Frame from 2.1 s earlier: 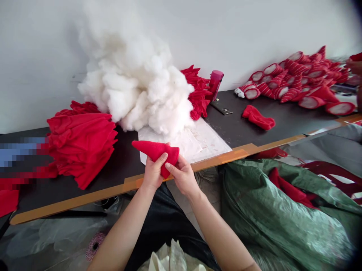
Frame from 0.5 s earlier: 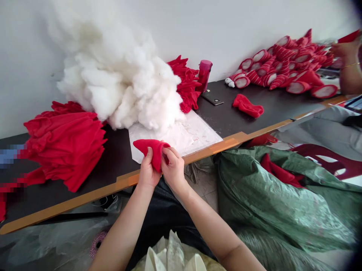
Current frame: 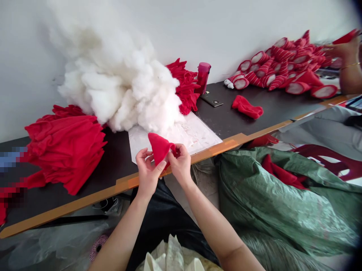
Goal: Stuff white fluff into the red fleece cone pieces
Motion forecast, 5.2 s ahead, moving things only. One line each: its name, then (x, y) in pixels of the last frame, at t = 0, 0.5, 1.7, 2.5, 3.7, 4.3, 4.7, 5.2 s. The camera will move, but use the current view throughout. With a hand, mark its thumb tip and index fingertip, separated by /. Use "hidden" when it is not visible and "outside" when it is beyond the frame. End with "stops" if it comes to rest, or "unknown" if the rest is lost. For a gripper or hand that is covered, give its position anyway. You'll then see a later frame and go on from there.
red fleece cone: (161, 148) (156, 150) (162, 156) (166, 153) (162, 137) (130, 135) (129, 135) (127, 137)
left hand: (163, 158)/(151, 149) (154, 157)/(150, 156) (153, 160)/(154, 157) (155, 154)/(148, 149) (164, 133)/(169, 137) (126, 129)/(136, 126) (132, 132)/(137, 129) (125, 130)/(132, 128)
right hand: (168, 152)/(169, 150) (166, 155)/(169, 147) (169, 159)/(167, 152) (172, 153)/(174, 148) (171, 149)/(166, 150) (158, 129)/(157, 123) (140, 140)/(135, 139) (151, 138)/(148, 133)

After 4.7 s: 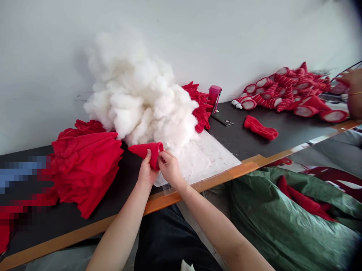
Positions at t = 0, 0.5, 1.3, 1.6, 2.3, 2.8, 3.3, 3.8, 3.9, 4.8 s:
red fleece cone: (148, 153) (145, 154) (153, 156) (152, 156) (154, 158) (153, 157) (221, 165) hidden hidden hidden
left hand: (150, 150)/(157, 147) (143, 148)/(151, 146) (151, 151)/(159, 149) (155, 153)/(159, 151) (157, 152)/(157, 151) (153, 151)/(156, 148) unknown
right hand: (159, 159)/(154, 157) (169, 157)/(166, 152) (159, 167)/(156, 162) (169, 153)/(169, 154) (161, 162)/(161, 161) (166, 164)/(169, 157) (243, 171)/(239, 173) (342, 223)/(340, 220) (304, 220)/(302, 221) (165, 164)/(159, 166)

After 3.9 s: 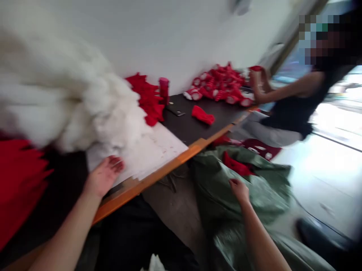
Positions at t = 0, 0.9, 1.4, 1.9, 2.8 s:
left hand: (109, 161)/(113, 158) (82, 163)/(80, 166) (1, 196)/(4, 194) outside (126, 163)/(133, 159)
right hand: (230, 180)/(229, 181) (113, 165)/(108, 169) (134, 174)/(116, 176) (129, 182)/(116, 186) (130, 169)/(124, 174)

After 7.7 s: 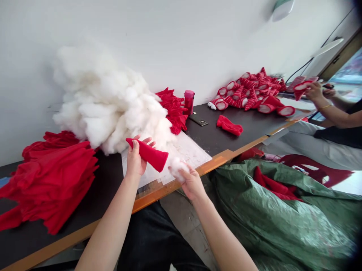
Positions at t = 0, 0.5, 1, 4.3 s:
red fleece cone: (149, 154) (151, 167) (151, 176) (149, 167)
left hand: (137, 137)/(140, 137) (148, 155)/(150, 157) (150, 159)/(148, 158) (140, 152)/(148, 148)
right hand: (177, 167)/(177, 162) (140, 161)/(137, 149) (144, 173)/(143, 165) (141, 159)/(148, 147)

